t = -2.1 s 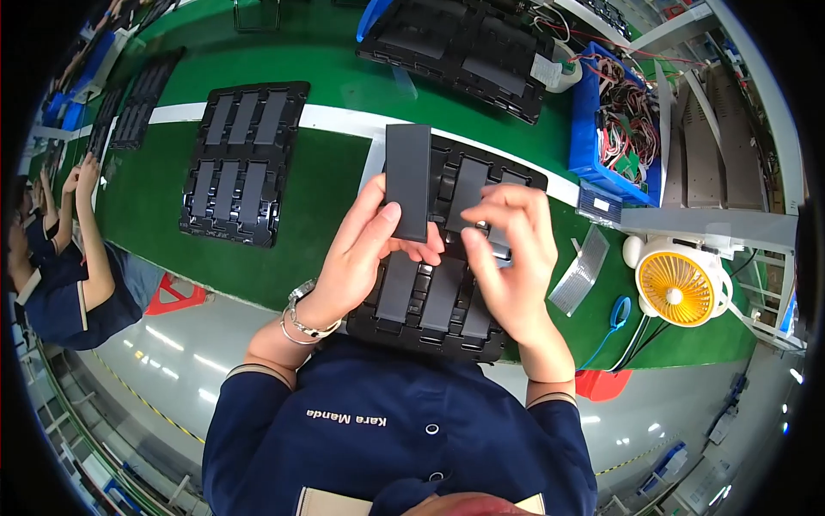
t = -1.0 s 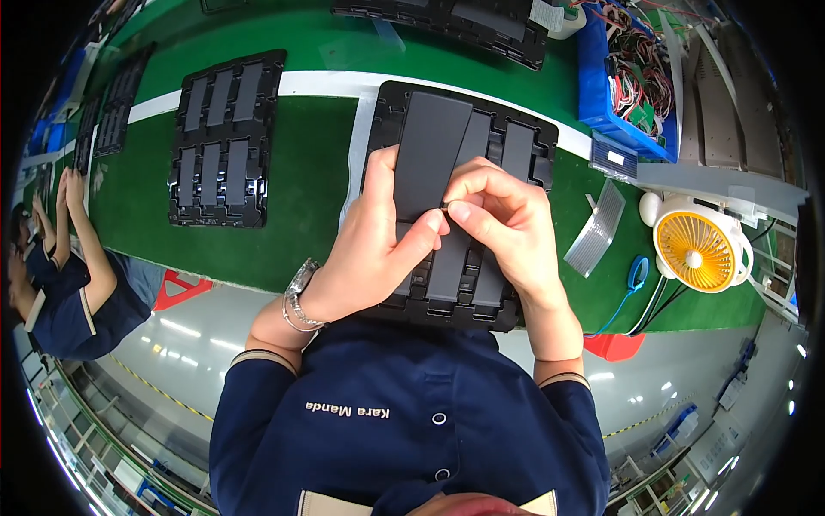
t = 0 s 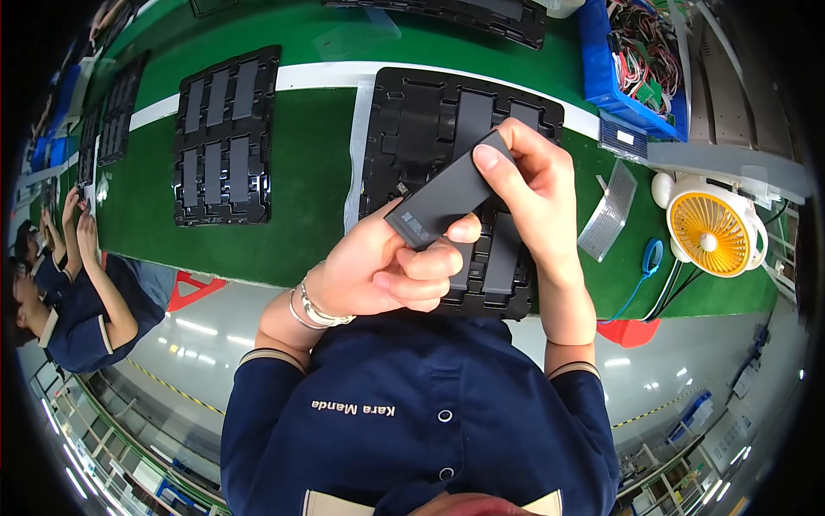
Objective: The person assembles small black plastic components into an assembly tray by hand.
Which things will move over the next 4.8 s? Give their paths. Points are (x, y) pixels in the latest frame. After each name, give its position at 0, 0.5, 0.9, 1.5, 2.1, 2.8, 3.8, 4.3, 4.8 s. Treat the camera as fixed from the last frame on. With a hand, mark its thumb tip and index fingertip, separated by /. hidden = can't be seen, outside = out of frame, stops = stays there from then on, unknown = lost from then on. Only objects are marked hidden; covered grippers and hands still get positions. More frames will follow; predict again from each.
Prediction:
flat black rectangular battery: (449, 191) (411, 119) (418, 118) stops
flat black rectangular battery: (472, 124) (468, 136) (449, 142) (403, 162) (419, 164) (444, 199) (304, 144) (466, 151) (499, 154)
small white stick tool: (603, 186) (603, 186) (603, 186) (603, 186) (603, 186) (603, 186) hidden hidden (630, 214)
left hand: (434, 190)/(450, 239) (401, 152)/(405, 120) (401, 144)/(407, 131) (432, 213)/(408, 140) (432, 212)/(403, 141) (440, 228)/(461, 174) (298, 166)/(302, 146) (432, 166)/(423, 100) (433, 143)/(419, 98)
right hand: (473, 155)/(481, 167) (472, 172)/(472, 113) (507, 134)/(514, 132) (449, 204)/(445, 207) (446, 203)/(448, 203) (480, 154)/(462, 125) (595, 185)/(606, 177) (588, 196)/(599, 197) (660, 198)/(651, 189)

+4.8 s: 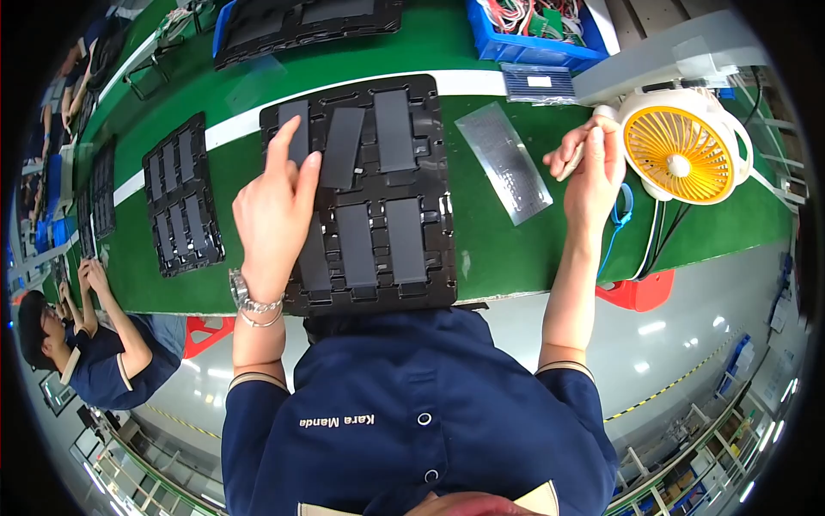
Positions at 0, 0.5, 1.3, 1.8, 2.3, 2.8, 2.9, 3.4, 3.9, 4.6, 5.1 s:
flat black rectangular battery: (342, 148) (342, 148) (342, 148) (342, 148) (342, 148) (342, 148) (342, 148) (342, 148) (342, 148) (333, 153) (414, 204)
clear film sheet with black adhesive strips: (504, 163) (508, 155) (479, 179) (476, 221) (473, 210) (469, 213) (468, 214) (477, 224) (503, 206) (495, 175) (495, 175)
left hand: (313, 158)/(294, 123) (452, 217)/(472, 176) (474, 203)/(485, 181) (461, 194)/(460, 188) (461, 205)/(460, 195) (460, 204)/(462, 196) (460, 204)/(462, 197) (463, 208)/(467, 201) (358, 168)/(372, 109) (341, 159)/(331, 112) (418, 202)/(432, 177)
right hand: (592, 129)/(581, 124) (508, 147)/(529, 138) (484, 200)/(502, 160) (480, 210)/(498, 205) (480, 201)/(494, 202) (478, 206)/(493, 205) (478, 205)/(494, 206) (499, 205)/(513, 212) (536, 157)/(542, 163) (488, 190)/(490, 198) (464, 233)/(460, 242)

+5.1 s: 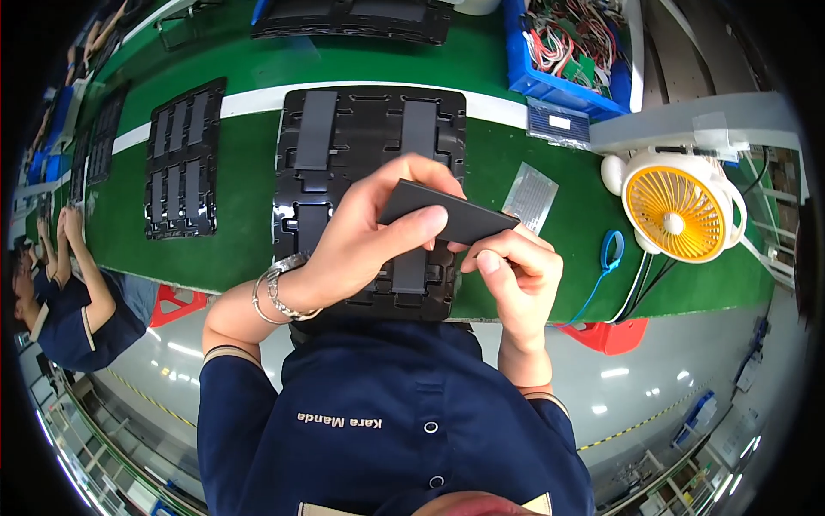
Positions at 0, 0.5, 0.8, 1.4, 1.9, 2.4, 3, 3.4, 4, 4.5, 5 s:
flat black rectangular battery: (447, 215) (422, 209) (420, 208) (415, 204) (414, 204) (414, 203) (414, 202) (414, 203) (413, 217) (414, 190) (421, 196)
left hand: (442, 215)/(455, 193) (438, 218)/(464, 204) (442, 218)/(467, 200) (442, 212)/(466, 197) (440, 212)/(465, 197) (440, 212)/(466, 195) (440, 212)/(465, 195) (440, 213)/(465, 196) (438, 223)/(459, 197) (419, 186)/(444, 175) (433, 195)/(441, 189)
right hand: (474, 253)/(466, 261) (509, 215)/(501, 210) (485, 209)/(479, 208) (474, 203)/(472, 203) stops

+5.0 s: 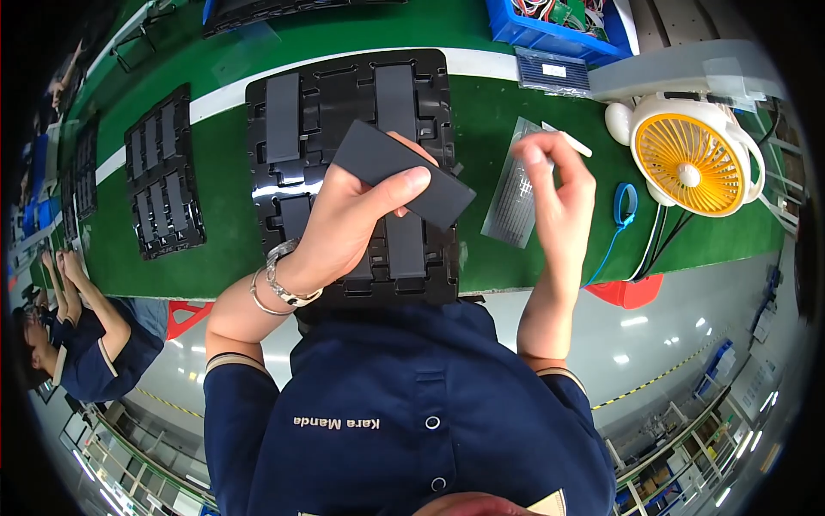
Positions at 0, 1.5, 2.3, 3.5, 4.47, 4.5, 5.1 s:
flat black rectangular battery: (404, 174) (426, 172) (329, 114) (341, 116) stops
flat black rectangular battery: (396, 107) (396, 107) (392, 107) (338, 133) (350, 143) (351, 143) (381, 195)
left hand: (418, 170)/(428, 161) (425, 184)/(428, 221) (313, 131)/(304, 78) (343, 172)/(370, 124) (381, 201)/(355, 138) (380, 200)/(352, 138) (379, 199)/(393, 250)
right hand: (526, 152)/(528, 149) (464, 136)/(479, 163) (409, 152)/(397, 94) (394, 211)/(381, 174) (388, 193)/(388, 190) (387, 193)/(387, 190) (409, 142)/(417, 145)

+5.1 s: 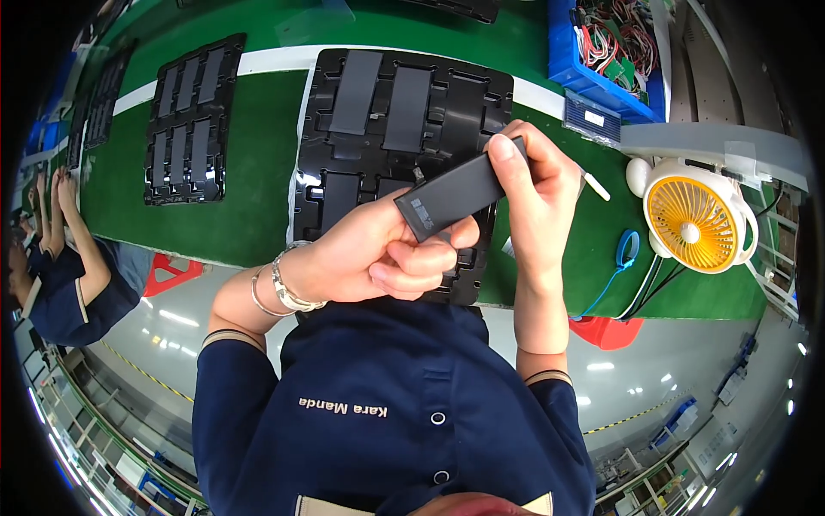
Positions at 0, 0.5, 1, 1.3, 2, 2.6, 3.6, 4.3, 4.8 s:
flat black rectangular battery: (460, 191) (483, 95) (464, 105) (454, 118) stops
flat black rectangular battery: (339, 203) (339, 203) (339, 203) (339, 203) (339, 203) (328, 197) (347, 179) (353, 181) (358, 179)
left hand: (440, 195)/(450, 245) (379, 108)/(392, 71) (369, 94)/(378, 50) (367, 104)/(376, 61) (352, 143)/(373, 87) (291, 205)/(332, 215) (364, 228)/(341, 154) (369, 232)/(344, 150) (369, 237)/(353, 152)
right hand: (478, 151)/(478, 155) (507, 82)/(506, 54) (482, 95)/(481, 67) (474, 122)/(477, 87) (396, 214)/(385, 186) (344, 237)/(343, 218) (380, 222)/(378, 224) (380, 219)/(381, 223) (387, 225)/(384, 226)

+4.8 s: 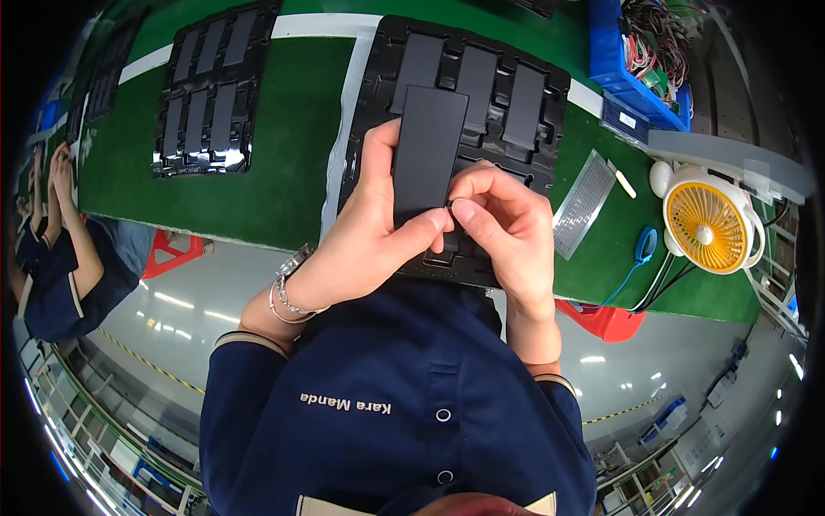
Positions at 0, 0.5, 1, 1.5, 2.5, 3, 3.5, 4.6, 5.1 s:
flat black rectangular battery: (427, 155) (440, 162) (420, 155) (456, 237) (392, 190) hidden hidden hidden (398, 178)
flat black rectangular battery: (456, 205) (456, 205) (456, 205) (456, 205) (454, 197) (382, 159) (399, 140) (441, 150) (484, 208)
left hand: (437, 217)/(423, 126) (432, 217)/(418, 131) (437, 213)/(416, 130) (447, 211)/(493, 255) (374, 218)/(354, 139) (373, 184)/(419, 158) (398, 171)/(426, 162) (434, 210)/(425, 155) (455, 227)/(471, 235)
right hand: (456, 206)/(452, 206) (451, 210)/(456, 206) (451, 200)/(443, 202) (501, 178)/(485, 192) (469, 225)/(469, 199) (422, 245)/(444, 195) (441, 210)/(450, 203) (455, 207)/(455, 204) (494, 201)/(490, 167)

